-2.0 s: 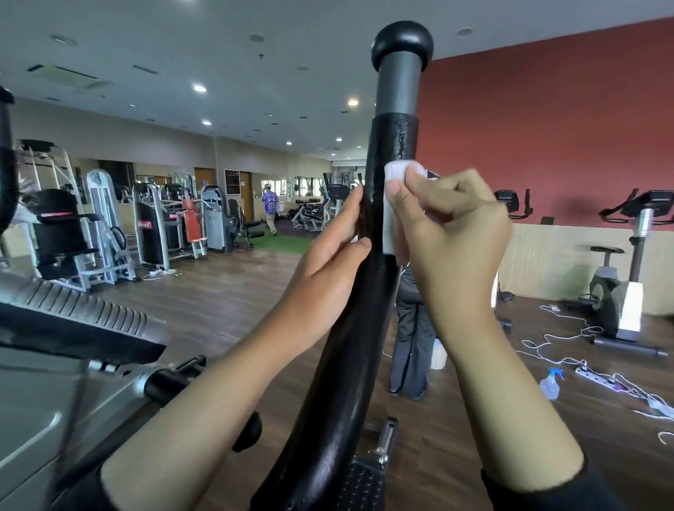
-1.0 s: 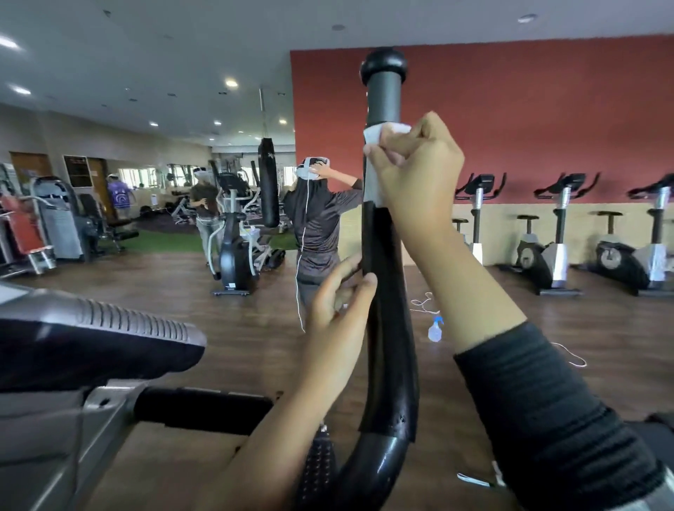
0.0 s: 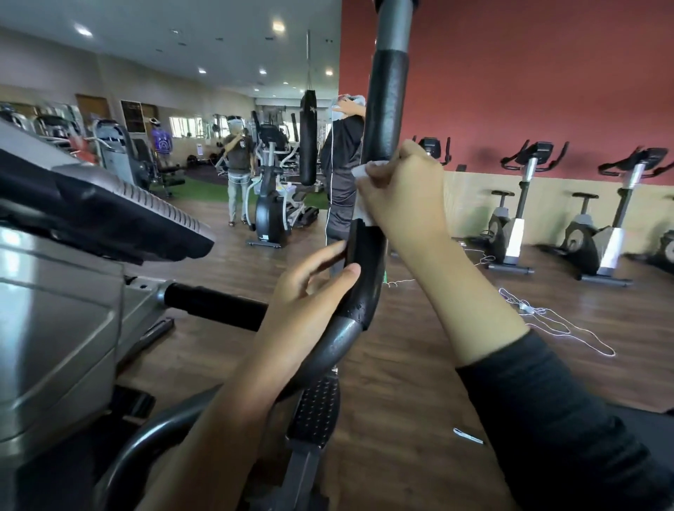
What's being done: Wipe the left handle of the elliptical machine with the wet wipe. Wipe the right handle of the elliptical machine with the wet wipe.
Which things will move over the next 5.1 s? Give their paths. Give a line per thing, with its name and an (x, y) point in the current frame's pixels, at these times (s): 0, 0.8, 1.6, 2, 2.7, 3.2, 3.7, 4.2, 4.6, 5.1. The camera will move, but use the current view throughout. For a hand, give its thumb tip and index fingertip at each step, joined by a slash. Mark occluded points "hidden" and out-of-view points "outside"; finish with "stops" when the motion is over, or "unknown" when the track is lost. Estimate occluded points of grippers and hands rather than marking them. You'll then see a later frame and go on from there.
white wet wipe: (363, 190) (349, 274) (347, 292) (339, 321) (318, 489) outside hidden hidden hidden outside
left hand: (357, 272)/(357, 244) (333, 333)/(333, 293) (308, 358)/(316, 324) (306, 359)/(313, 326) (241, 503)/(237, 444) outside unknown
right hand: (368, 170)/(375, 181) (349, 271)/(356, 255) (341, 274)/(347, 261) (338, 310)/(346, 287) (318, 478)/(325, 452) outside unknown

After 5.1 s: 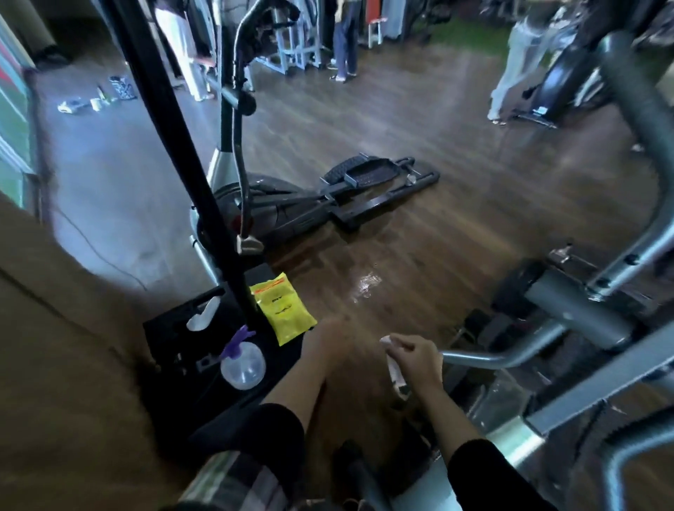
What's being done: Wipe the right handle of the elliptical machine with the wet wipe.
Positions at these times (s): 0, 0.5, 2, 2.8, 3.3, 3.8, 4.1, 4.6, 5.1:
white wet wipe: (392, 360) (475, 216) outside outside outside outside outside outside outside
left hand: (348, 334)/(346, 324) (444, 173)/(453, 159) outside outside outside outside outside outside outside
right hand: (386, 342)/(387, 341) (481, 191)/(490, 194) outside outside outside outside outside outside outside

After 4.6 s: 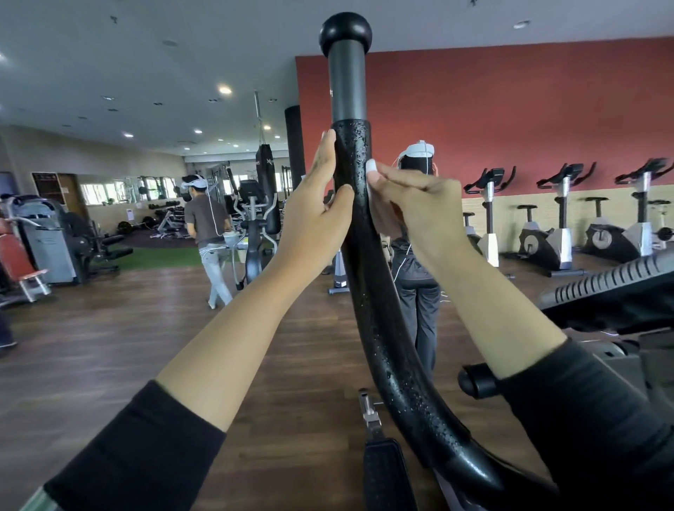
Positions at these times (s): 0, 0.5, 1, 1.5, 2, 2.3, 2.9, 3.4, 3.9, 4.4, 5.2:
white wet wipe: (379, 198) (376, 185) (368, 175) (370, 211) (376, 258) (385, 294) (405, 345) (411, 386) (398, 388) (372, 346) (363, 295)
left hand: (343, 186)/(330, 127) (344, 189)/(330, 131) (345, 203)/(331, 146) (349, 230)/(335, 179) (350, 260)/(342, 217) (352, 283)/(344, 239) (364, 327)/(353, 281) (370, 354)/(357, 304) (359, 326)/(358, 280) (351, 311)/(355, 272) (329, 244)/(344, 212)
right hand: (373, 176)/(372, 168) (365, 159)/(373, 148) (363, 146)/(367, 135) (363, 183)/(365, 173) (365, 228)/(369, 246) (371, 261)/(373, 257) (391, 315)/(394, 298) (400, 358)/(403, 333) (386, 357)/(393, 331) (376, 355)/(375, 339) (359, 302)/(367, 282)

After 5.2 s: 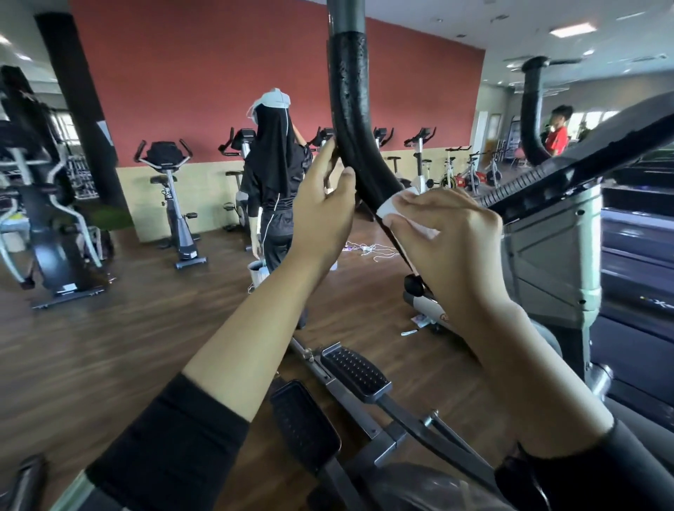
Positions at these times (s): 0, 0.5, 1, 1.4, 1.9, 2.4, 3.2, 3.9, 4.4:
white wet wipe: (398, 211) (375, 185) (356, 149) (353, 137) (355, 120) (350, 112) (335, 87) (345, 152) (382, 212)
left hand: (349, 168)/(341, 138) (341, 147)/(348, 116) (332, 112)/(335, 74) (326, 104)/(333, 56) (325, 99)/(336, 46) (326, 82)/(334, 42) (349, 100)/(351, 55) (347, 141)/(353, 98) (364, 182)/(364, 139)
right hand: (396, 218)/(401, 198) (374, 190)/(378, 176) (354, 152)/(360, 141) (354, 139)/(353, 131) (350, 120)/(363, 112) (349, 116)/(357, 104) (330, 67)/(337, 52) (348, 166)/(341, 143) (384, 223)/(379, 207)

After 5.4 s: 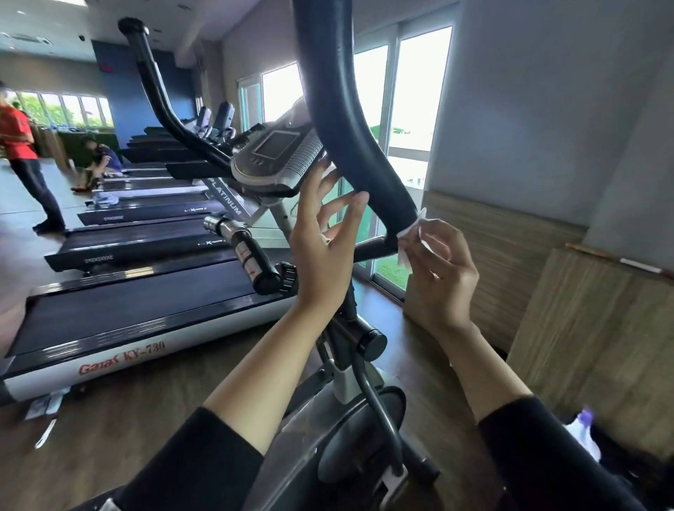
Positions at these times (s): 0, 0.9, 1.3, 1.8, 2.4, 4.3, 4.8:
white wet wipe: (409, 238) (378, 245) (383, 242) (396, 244) (392, 226) (298, 10) (329, 144)
left hand: (361, 196)/(328, 155) (333, 159)/(341, 147) (326, 145)/(328, 124) (347, 172)/(346, 142) (341, 163)/(341, 139) (289, 40)/outside unknown
right hand: (413, 241)/(409, 229) (385, 252)/(388, 235) (388, 238)/(392, 231) (395, 249)/(403, 242) (389, 228)/(395, 221) outside unknown

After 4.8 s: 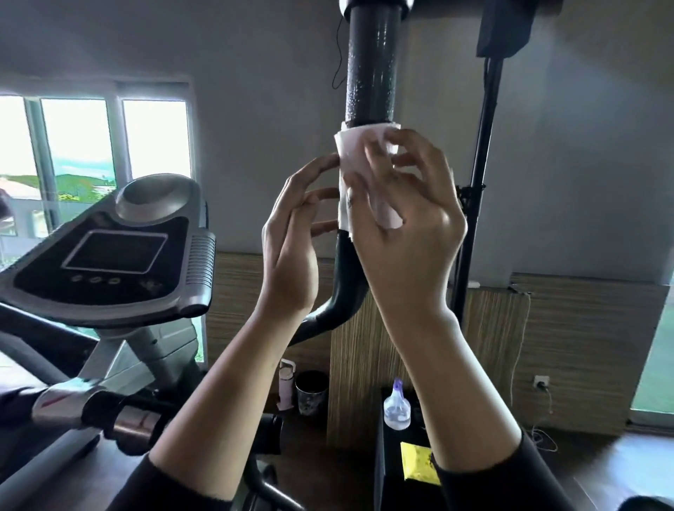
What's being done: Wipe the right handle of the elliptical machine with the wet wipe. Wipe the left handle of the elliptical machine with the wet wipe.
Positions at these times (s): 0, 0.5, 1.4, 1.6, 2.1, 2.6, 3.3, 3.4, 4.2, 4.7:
white wet wipe: (387, 273) (405, 349) outside outside outside outside outside outside outside outside

